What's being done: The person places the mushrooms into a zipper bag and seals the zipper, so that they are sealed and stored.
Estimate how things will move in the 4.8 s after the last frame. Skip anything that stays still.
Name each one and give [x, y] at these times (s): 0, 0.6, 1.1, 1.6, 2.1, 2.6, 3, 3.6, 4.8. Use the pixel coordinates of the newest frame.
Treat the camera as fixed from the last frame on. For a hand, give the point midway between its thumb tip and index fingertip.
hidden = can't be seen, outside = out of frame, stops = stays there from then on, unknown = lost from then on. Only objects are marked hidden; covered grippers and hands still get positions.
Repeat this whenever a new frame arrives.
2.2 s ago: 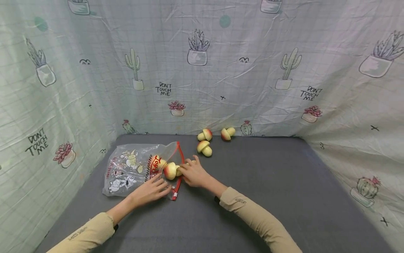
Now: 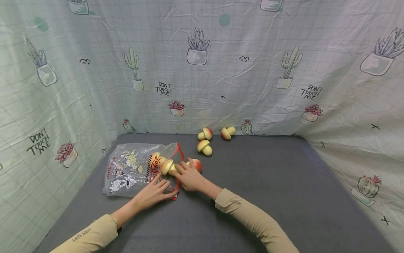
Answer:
yellow and red toy mushroom: [169, 168] [169, 168] [167, 167] [165, 166] [164, 165] [163, 164] [162, 165] [160, 163] [158, 164]
left hand: [170, 192] [170, 192] [170, 193] [170, 192] [170, 196] [165, 190] [162, 190] [158, 187] [157, 188]

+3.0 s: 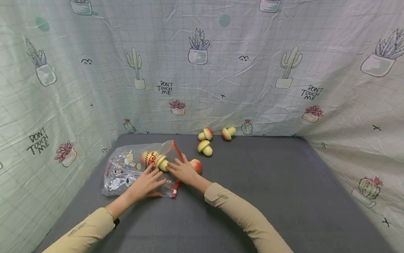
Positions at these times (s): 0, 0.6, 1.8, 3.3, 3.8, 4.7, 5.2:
right hand: [170, 175] [169, 174] [170, 174] [185, 166] [187, 168] [190, 168] [192, 168]

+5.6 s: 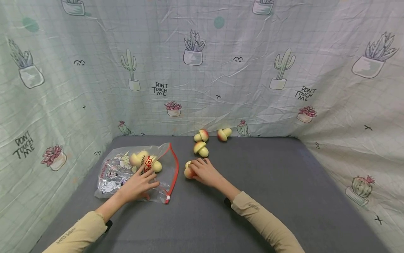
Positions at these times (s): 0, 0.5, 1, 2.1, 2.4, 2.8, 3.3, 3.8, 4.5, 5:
yellow and red toy mushroom: [190, 170] [192, 172] [195, 176] [201, 181] [201, 181] [201, 180] [200, 179] [195, 178] [184, 178] [181, 176]
left hand: [152, 193] [153, 192] [152, 193] [154, 194] [154, 194] [154, 194] [154, 194] [156, 196] [162, 201] [163, 199]
right hand: [189, 173] [193, 177] [194, 179] [202, 180] [202, 178] [202, 178] [202, 178] [196, 177] [185, 177] [182, 175]

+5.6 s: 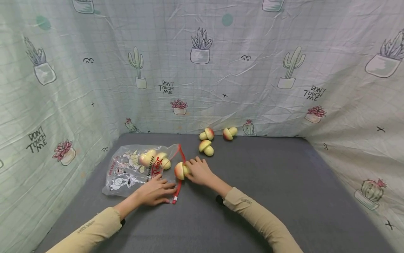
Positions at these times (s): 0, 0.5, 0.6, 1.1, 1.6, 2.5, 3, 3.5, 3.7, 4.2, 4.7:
yellow and red toy mushroom: [182, 171] [179, 171] [177, 170] [173, 171] [172, 171] [168, 171] [166, 170] [164, 170] [163, 169] stops
right hand: [183, 170] [179, 170] [177, 170] [175, 171] [179, 175] [176, 179] [173, 178] [171, 177] stops

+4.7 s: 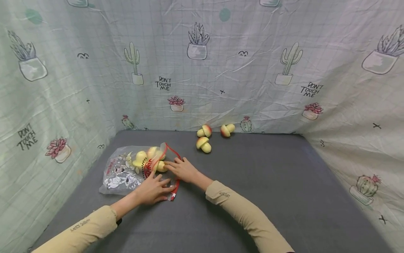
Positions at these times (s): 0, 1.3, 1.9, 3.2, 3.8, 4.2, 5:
right hand: [166, 173] [162, 172] [159, 171] [183, 169] [196, 162] [201, 157] [202, 149]

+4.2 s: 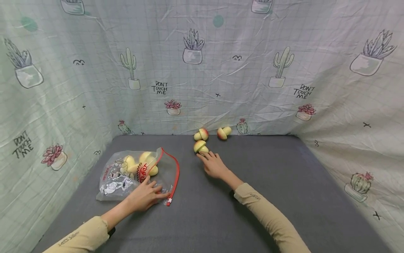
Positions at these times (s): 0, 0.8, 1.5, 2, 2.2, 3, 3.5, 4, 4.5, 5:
yellow and red toy mushroom: [201, 148] [200, 147] [200, 147] [199, 148] [199, 148] [200, 150] [200, 152] [201, 153] [203, 154] [204, 157]
right hand: [199, 160] [200, 151] [199, 148] [197, 151] [197, 151] [198, 152] [199, 153] [200, 154] [201, 156] [202, 158]

